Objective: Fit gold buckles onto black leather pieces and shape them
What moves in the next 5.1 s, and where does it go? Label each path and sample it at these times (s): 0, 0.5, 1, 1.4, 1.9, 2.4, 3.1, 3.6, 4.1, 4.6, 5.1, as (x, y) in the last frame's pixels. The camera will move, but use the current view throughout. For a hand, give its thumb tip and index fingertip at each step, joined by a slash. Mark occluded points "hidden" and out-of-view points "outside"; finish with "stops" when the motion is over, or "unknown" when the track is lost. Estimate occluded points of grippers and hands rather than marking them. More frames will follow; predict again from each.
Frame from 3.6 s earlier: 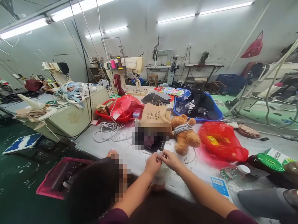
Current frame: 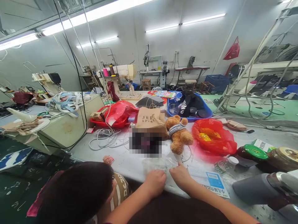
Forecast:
thin translucent plastic bag: (159, 166) (160, 172) (159, 170) (158, 175) (156, 174) stops
clear round plastic lid: hidden (158, 169) (158, 169) (158, 169) (158, 169) (157, 166) (156, 167) (155, 168) (157, 169) (156, 165) (151, 156)
small clear plastic spoon: hidden hidden (160, 166) (156, 162) hidden hidden hidden hidden hidden hidden (173, 172)
left hand: (162, 181)/(164, 182) (153, 182)/(149, 177) (149, 174)/(146, 166) (146, 163)/(148, 157) (149, 168)/(153, 162) (151, 181)/(154, 179) (150, 180)/(152, 180) (151, 179)/(151, 177) (151, 173)/(152, 173) (150, 165)/(150, 166) (146, 154)/(146, 153)
right hand: (166, 174)/(168, 176) (172, 175)/(174, 170) (170, 172)/(170, 165) (158, 168)/(159, 163) (173, 168)/(175, 165) (162, 182)/(162, 179) (158, 180)/(159, 178) (158, 177)/(159, 176) (162, 177)/(163, 175) (163, 168)/(165, 166) (157, 152)/(157, 150)

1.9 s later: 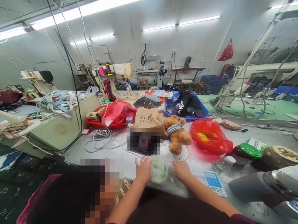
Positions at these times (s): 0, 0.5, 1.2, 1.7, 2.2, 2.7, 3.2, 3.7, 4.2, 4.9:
clear round plastic lid: (158, 169) (157, 168) (155, 168) (154, 169) (156, 171) (155, 167) (150, 158) hidden hidden hidden
left hand: (148, 169)/(152, 163) (150, 182)/(153, 181) (149, 181)/(151, 181) (150, 180)/(150, 179) (150, 174)/(151, 174) (148, 166)/(149, 167) (145, 155)/(144, 154) (138, 176)/(142, 171) (144, 171)/(143, 175) (146, 160)/(146, 159)
right hand: (172, 169)/(174, 165) (161, 183)/(162, 180) (157, 182)/(158, 179) (157, 179)/(158, 177) (161, 178)/(162, 176) (162, 169)/(164, 167) (156, 153)/(156, 151) (167, 173)/(168, 170) (165, 192)/(166, 187) (165, 169)/(166, 167)

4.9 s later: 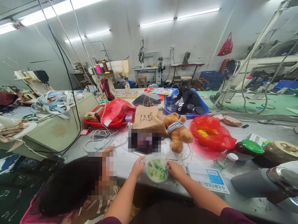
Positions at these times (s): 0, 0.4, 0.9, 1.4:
small clear plastic spoon: hidden hidden (169, 160) (162, 162)
left hand: (147, 159)/(147, 159) (145, 155)/(146, 158) (147, 154)/(146, 154) (144, 168)/(144, 170)
right hand: (166, 168)/(167, 166) (167, 169)/(168, 167) (171, 163)/(173, 165) (162, 160)/(163, 159)

